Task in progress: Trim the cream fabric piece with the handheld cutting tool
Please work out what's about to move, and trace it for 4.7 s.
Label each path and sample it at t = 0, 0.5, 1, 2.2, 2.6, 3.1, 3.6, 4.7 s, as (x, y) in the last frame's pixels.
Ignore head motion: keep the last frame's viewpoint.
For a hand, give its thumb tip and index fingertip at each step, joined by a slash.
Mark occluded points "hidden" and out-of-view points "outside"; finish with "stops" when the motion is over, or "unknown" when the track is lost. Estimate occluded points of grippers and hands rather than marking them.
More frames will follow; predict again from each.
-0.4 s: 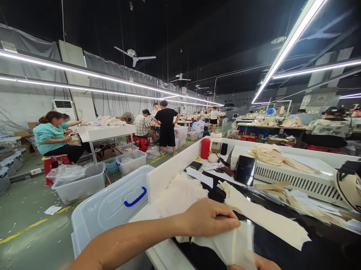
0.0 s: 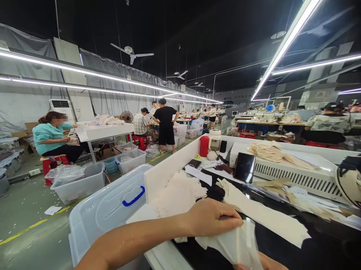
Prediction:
cream fabric piece: (237, 246) (250, 256) (262, 265) outside outside outside outside outside

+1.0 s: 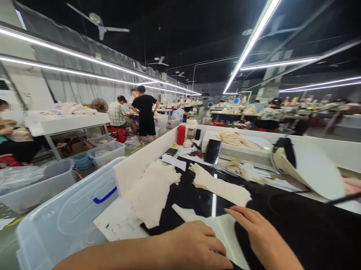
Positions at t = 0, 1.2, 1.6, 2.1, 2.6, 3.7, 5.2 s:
cream fabric piece: (220, 229) (215, 240) (215, 240) (216, 240) (214, 239) stops
black handheld cutting tool: hidden hidden outside (345, 268) (332, 261) (329, 257) (335, 254)
left hand: outside/(229, 268) outside outside outside outside outside outside

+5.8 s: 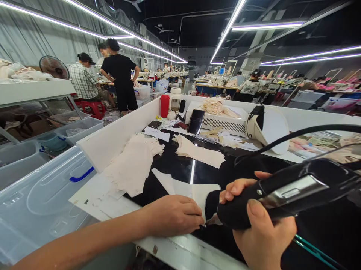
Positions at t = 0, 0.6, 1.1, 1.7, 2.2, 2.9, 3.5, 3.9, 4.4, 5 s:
cream fabric piece: (191, 193) (191, 196) (184, 202) (173, 195) (174, 193) (173, 193) (181, 200) (181, 204) stops
black handheld cutting tool: (287, 193) (285, 199) (307, 178) (304, 177) (301, 177) (302, 182) (313, 194) (312, 188) (289, 181) (298, 184)
left hand: (204, 227)/(204, 225) (200, 231)/(203, 225) (211, 230)/(215, 224) (216, 225)/(219, 214) (217, 223)/(221, 213) (217, 222)/(220, 213) (208, 221)/(213, 219) stops
right hand: (245, 191)/(257, 175) (247, 197)/(257, 180) (271, 173)/(286, 163) (264, 175)/(277, 168) (264, 175)/(273, 173) (265, 179)/(277, 168) (268, 187)/(284, 178) (271, 182)/(285, 172) (251, 177)/(265, 168) (260, 179)/(276, 170)

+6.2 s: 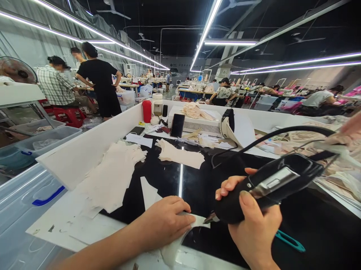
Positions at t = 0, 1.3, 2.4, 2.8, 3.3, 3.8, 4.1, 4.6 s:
cream fabric piece: (165, 212) (165, 204) (166, 210) (166, 210) (167, 210) (167, 209) stops
black handheld cutting tool: (268, 187) (273, 200) (264, 185) (246, 183) (240, 180) (245, 186) (242, 178) (237, 175)
left hand: (190, 226)/(194, 223) (173, 225)/(186, 226) outside/(194, 229) (196, 255)/(193, 231) (197, 259)/(193, 230) (191, 261)/(188, 229) (191, 260)/(188, 230) (186, 259)/(189, 232)
right hand: (235, 184)/(246, 172) (232, 197)/(248, 186) (229, 185)/(242, 173) (217, 182)/(229, 173) (212, 181)/(224, 170) (213, 186)/(227, 174) (213, 180)/(225, 168) (208, 177)/(220, 166)

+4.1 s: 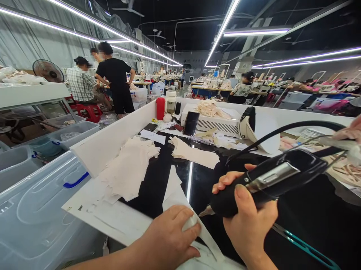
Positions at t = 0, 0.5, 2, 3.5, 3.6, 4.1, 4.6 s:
cream fabric piece: (179, 204) (181, 203) (190, 216) (190, 199) (190, 198) stops
black handheld cutting tool: (268, 181) (262, 177) (290, 175) (279, 201) (279, 199) (284, 197) (285, 197)
left hand: (202, 256)/(200, 227) (197, 254)/(201, 228) (173, 211)/(189, 217) (197, 223)/(201, 225) (199, 226)/(203, 229) (196, 226)/(199, 222) (197, 231)/(200, 227)
right hand: (232, 180)/(246, 169) (227, 177)/(240, 166) (241, 189)/(258, 174) (246, 199)/(262, 184) (243, 199)/(260, 184) (241, 198)/(257, 183) (240, 198)/(256, 182)

